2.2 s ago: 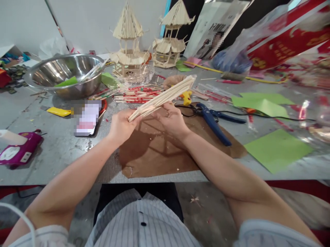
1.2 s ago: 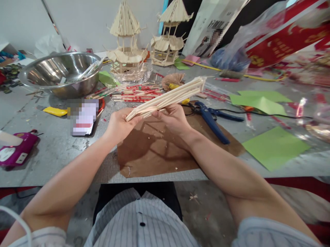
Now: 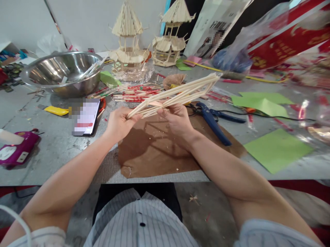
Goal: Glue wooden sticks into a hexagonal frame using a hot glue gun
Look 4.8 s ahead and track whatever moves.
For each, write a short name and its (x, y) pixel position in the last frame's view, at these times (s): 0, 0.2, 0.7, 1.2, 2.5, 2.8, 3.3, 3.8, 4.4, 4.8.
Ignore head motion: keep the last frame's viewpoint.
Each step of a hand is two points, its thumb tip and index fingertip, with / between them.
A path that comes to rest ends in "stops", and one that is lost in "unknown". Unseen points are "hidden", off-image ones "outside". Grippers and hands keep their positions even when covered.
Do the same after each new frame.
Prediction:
hexagonal wooden stick frame: (165, 101) (165, 101) (165, 100) (159, 103) (144, 97) (152, 109) (150, 117) stops
left hand: (139, 115)/(137, 121) (139, 115)/(136, 123) (143, 118)/(141, 115) (147, 117)/(144, 110) (133, 107)/(130, 105) (139, 119)/(140, 114) (145, 126)/(148, 122) (145, 128)/(149, 123) stops
right hand: (156, 112)/(157, 106) (157, 112)/(157, 106) (159, 111)/(157, 104) (153, 113)/(150, 111) (145, 119)/(144, 116) (152, 116)/(152, 114) (149, 121)/(144, 118) (149, 121)/(143, 118) (149, 121)/(144, 119) (148, 120)/(144, 121)

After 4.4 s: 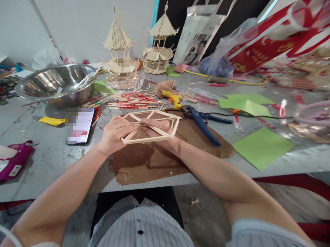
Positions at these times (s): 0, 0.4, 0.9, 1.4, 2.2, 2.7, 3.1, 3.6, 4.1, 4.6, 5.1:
hexagonal wooden stick frame: (142, 124) (142, 123) (142, 124) (142, 125) (142, 125) (142, 125) (142, 125) (142, 125) (142, 114) (128, 106) (132, 108)
left hand: (138, 134)/(139, 130) (138, 136)/(140, 130) (139, 137)/(140, 130) (138, 137)/(140, 130) (139, 137)/(141, 131) (138, 136)/(140, 131) (138, 138)/(141, 131) (139, 137)/(140, 132) (131, 122)/(130, 121) (114, 107)/(115, 111) (113, 107)/(119, 112)
right hand: (142, 128)/(137, 125) (140, 127)/(137, 128) (142, 128)/(137, 127) (142, 127)/(137, 127) (142, 127)/(137, 127) (142, 128)/(136, 128) (142, 130)/(136, 128) (141, 129)/(137, 129) (141, 126)/(139, 112) (152, 113)/(153, 112) (158, 105)/(156, 108)

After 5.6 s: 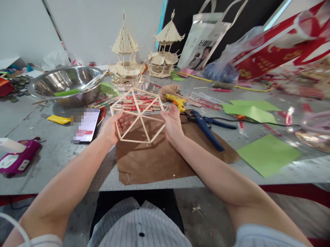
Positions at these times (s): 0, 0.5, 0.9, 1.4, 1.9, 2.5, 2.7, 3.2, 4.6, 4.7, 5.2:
hexagonal wooden stick frame: (140, 115) (141, 125) (144, 123) (154, 113) (146, 118) (144, 120) (145, 121) (146, 123) (146, 123) (146, 123) (149, 118)
left hand: (123, 111)/(130, 113) (123, 112)/(132, 116) (116, 103)/(133, 111) (130, 114)/(126, 115) (124, 111)/(132, 111) (125, 111)/(131, 110) (127, 112)/(133, 110) (129, 113)/(135, 111) (127, 113)/(134, 114) (128, 113)/(134, 114) (132, 125)/(144, 117)
right hand: (161, 110)/(165, 105) (147, 127)/(143, 123) (147, 125)/(145, 120) (154, 117)/(153, 116) (151, 120)/(150, 119) (150, 121)/(146, 117) (149, 122)/(146, 120) (149, 122)/(149, 124) (149, 123)/(148, 124) (149, 122)/(149, 123) (153, 120)/(151, 121)

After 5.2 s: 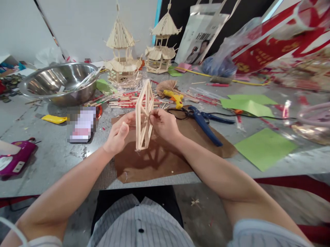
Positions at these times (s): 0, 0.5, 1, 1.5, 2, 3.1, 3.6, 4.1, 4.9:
hexagonal wooden stick frame: (146, 115) (147, 117) (142, 123) (139, 124) (143, 122) (142, 126) (136, 124) (117, 110) (116, 108)
left hand: (128, 124)/(140, 115) (143, 136)/(146, 114) (142, 133)/(141, 111) (142, 128)/(142, 117) (140, 123)/(146, 125) (138, 133)/(147, 116) (138, 120)/(142, 116) (117, 107)/(125, 105) (117, 106)/(120, 97)
right hand: (150, 118)/(148, 119) (144, 116)/(143, 119) (137, 125)/(139, 128) (139, 130)/(138, 128) (144, 126)/(143, 125) (144, 128)/(142, 128) (146, 130)/(145, 131) (152, 113)/(153, 120) (133, 130)/(141, 142)

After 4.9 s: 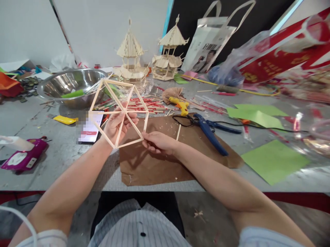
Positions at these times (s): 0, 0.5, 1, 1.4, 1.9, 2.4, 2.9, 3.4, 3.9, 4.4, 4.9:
hexagonal wooden stick frame: (125, 112) (131, 114) (144, 113) (144, 113) (146, 120) (146, 123) (145, 123) (143, 119) (138, 112) stops
left hand: (126, 110)/(129, 102) (134, 121)/(130, 108) (128, 118)/(129, 110) (122, 109)/(127, 111) (122, 110)/(127, 114) (118, 108)/(128, 113) (120, 111)/(125, 114) (116, 108)/(121, 113) (109, 105)/(116, 112) stops
right hand: (139, 134)/(146, 146) (163, 107)/(155, 116) (164, 109)/(163, 115) (166, 107)/(164, 113) (175, 104)/(162, 110) (171, 104)/(170, 114) (171, 103)/(167, 111) unknown

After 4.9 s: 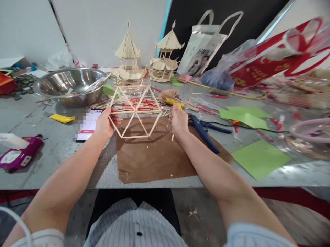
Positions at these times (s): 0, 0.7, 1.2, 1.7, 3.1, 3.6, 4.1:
hexagonal wooden stick frame: (135, 112) (143, 123) (148, 128) (147, 134) (143, 140) stops
yellow hot glue gun: (176, 104) (176, 104) (176, 104) (176, 104) hidden hidden (186, 96)
left hand: (109, 103)/(116, 110) (118, 109)/(125, 116) (125, 114)/(130, 118) (129, 124)/(129, 126) (125, 134)/(119, 137) (130, 132)/(120, 137) (129, 133)/(120, 136)
right hand: (175, 101)/(175, 115) (174, 101)/(161, 112) (173, 101)/(170, 119) (184, 102)/(183, 110) unknown

